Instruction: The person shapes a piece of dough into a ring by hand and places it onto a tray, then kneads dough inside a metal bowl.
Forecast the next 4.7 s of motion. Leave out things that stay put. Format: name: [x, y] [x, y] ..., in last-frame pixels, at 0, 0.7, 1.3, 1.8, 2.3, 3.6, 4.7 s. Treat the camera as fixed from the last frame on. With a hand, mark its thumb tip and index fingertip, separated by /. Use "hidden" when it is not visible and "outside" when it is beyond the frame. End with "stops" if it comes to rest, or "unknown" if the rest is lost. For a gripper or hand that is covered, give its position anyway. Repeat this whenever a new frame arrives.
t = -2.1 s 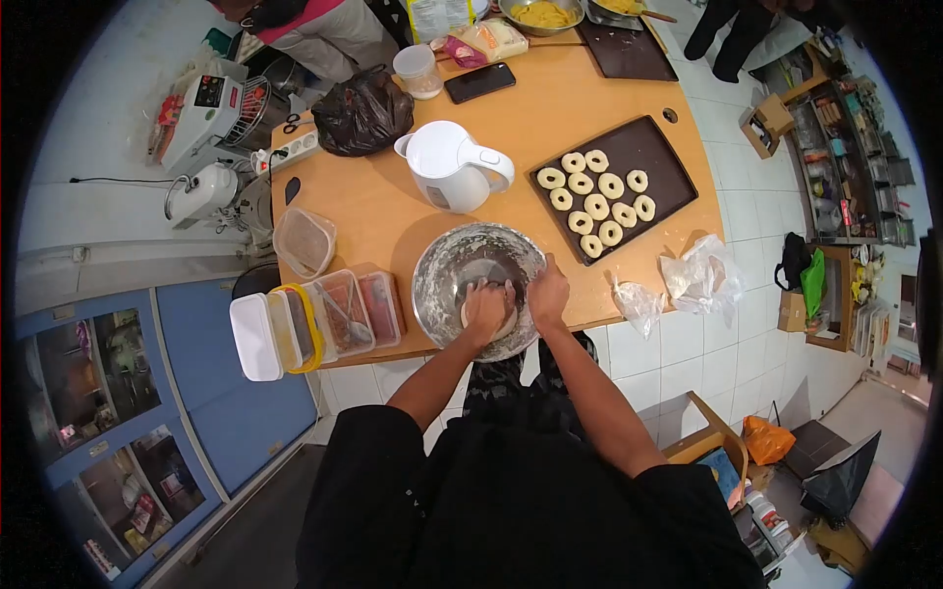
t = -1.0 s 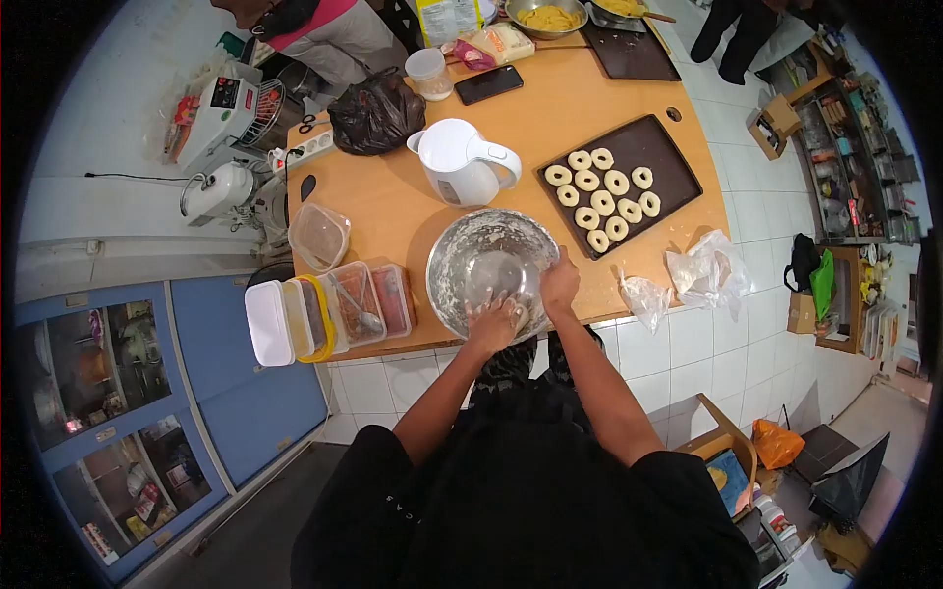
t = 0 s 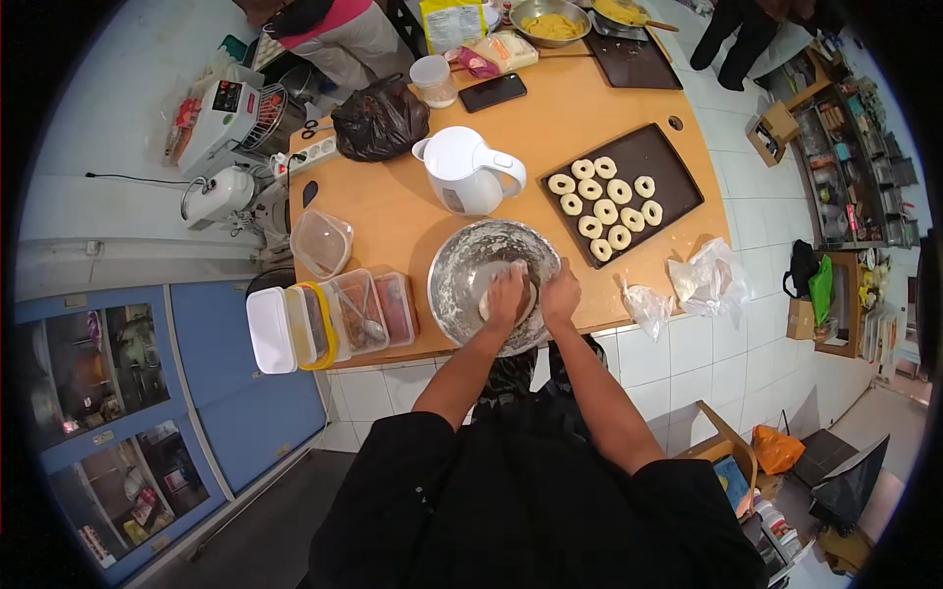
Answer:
ball of dough: [507, 300] [503, 312] [507, 292] [506, 314] [508, 315] [492, 290] [492, 320]
left hand: [523, 275]/[517, 270] [526, 301]/[513, 295] [520, 252]/[512, 261] [516, 323]/[510, 312] [519, 304]/[518, 294] [511, 247]/[504, 248] [513, 313]/[503, 303]

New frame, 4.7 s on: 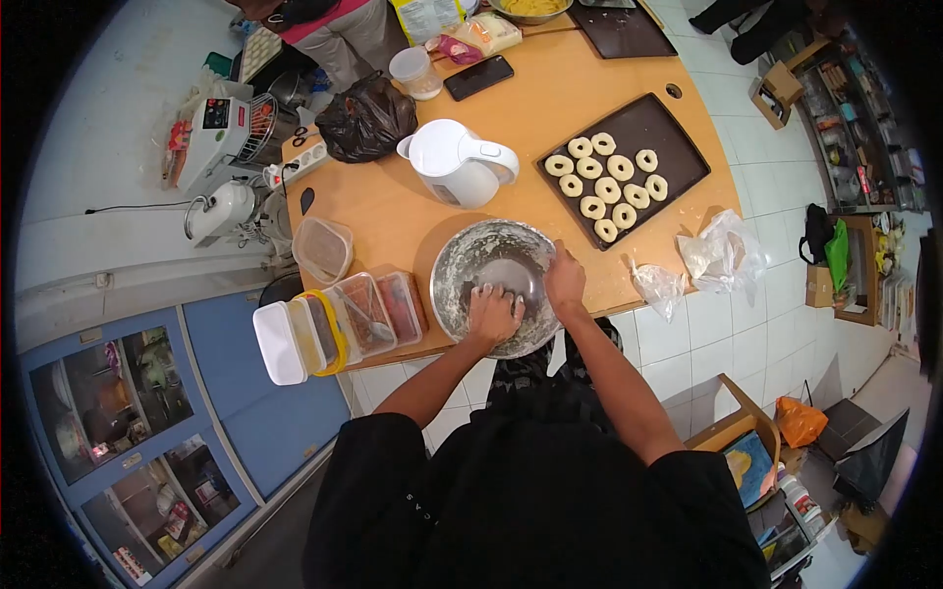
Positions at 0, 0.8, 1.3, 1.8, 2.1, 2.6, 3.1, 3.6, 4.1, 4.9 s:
ball of dough: [498, 312] [501, 305] [499, 314] [504, 308] [498, 320] [481, 280] [517, 260] [521, 284] stops
left hand: [518, 304]/[508, 294] [524, 301]/[516, 277] [501, 310]/[490, 317] [522, 296]/[515, 276] [516, 330]/[507, 307] [460, 264]/[477, 260] [505, 268]/[497, 266] [527, 288]/[520, 283] [542, 280]/[533, 267] [531, 288]/[529, 268]

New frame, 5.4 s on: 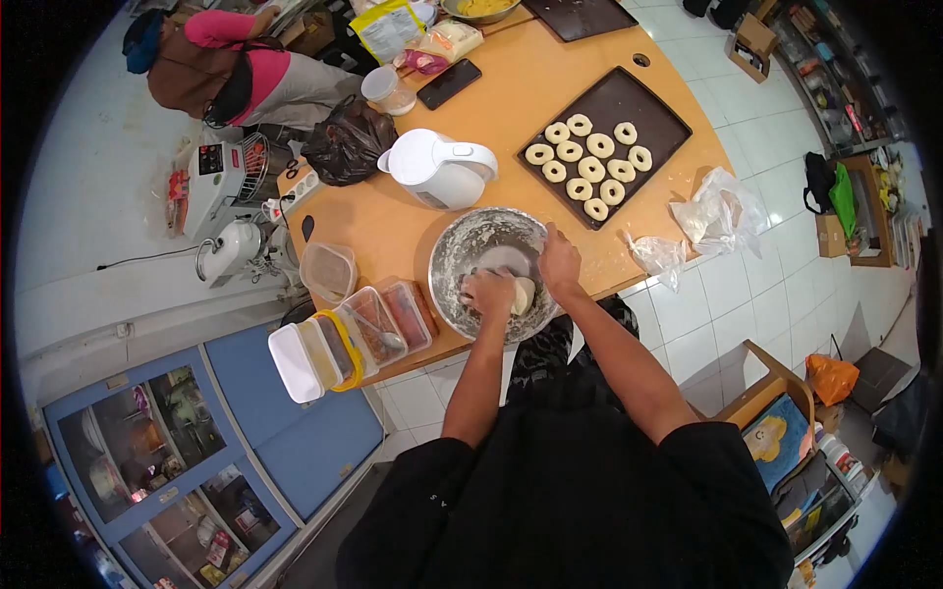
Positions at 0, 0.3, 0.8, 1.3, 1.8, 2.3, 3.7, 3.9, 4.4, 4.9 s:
ball of dough: [511, 294] [514, 285] [510, 278] [525, 288] [512, 303] [515, 286] [493, 307] [494, 306] [486, 307] [497, 292]
left hand: [496, 269]/[481, 275] [502, 254]/[493, 253] [494, 240]/[495, 247] [523, 285]/[509, 268] [518, 274]/[515, 273] [518, 246]/[510, 243] [506, 310]/[492, 296] [509, 299]/[500, 281] [497, 281]/[480, 290] [506, 259]/[495, 257]

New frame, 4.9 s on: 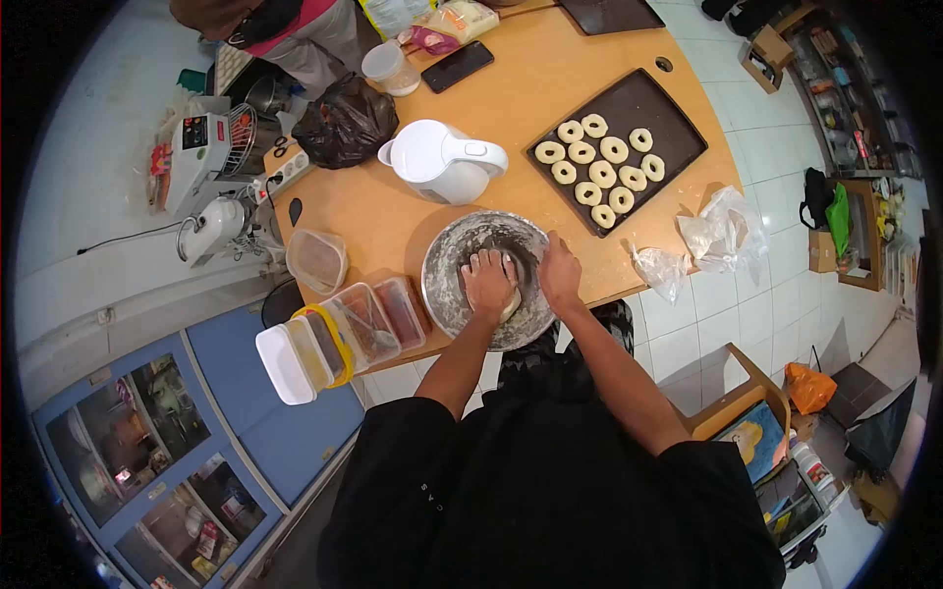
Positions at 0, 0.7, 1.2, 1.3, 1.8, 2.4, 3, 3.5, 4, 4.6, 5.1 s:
ball of dough: [497, 294] [498, 282] [499, 287] [502, 290] [492, 288] [501, 293] [509, 310] [513, 280] [505, 273] [507, 304] [507, 279]
left hand: [508, 261]/[496, 258] [508, 244]/[503, 246] [489, 238]/[503, 244] [490, 239]/[505, 241] [481, 254]/[480, 253] [503, 267]/[488, 255] [530, 297]/[518, 293] [531, 262]/[521, 256] [530, 257]/[515, 241] [508, 326]/[492, 299] [518, 266]/[503, 260]

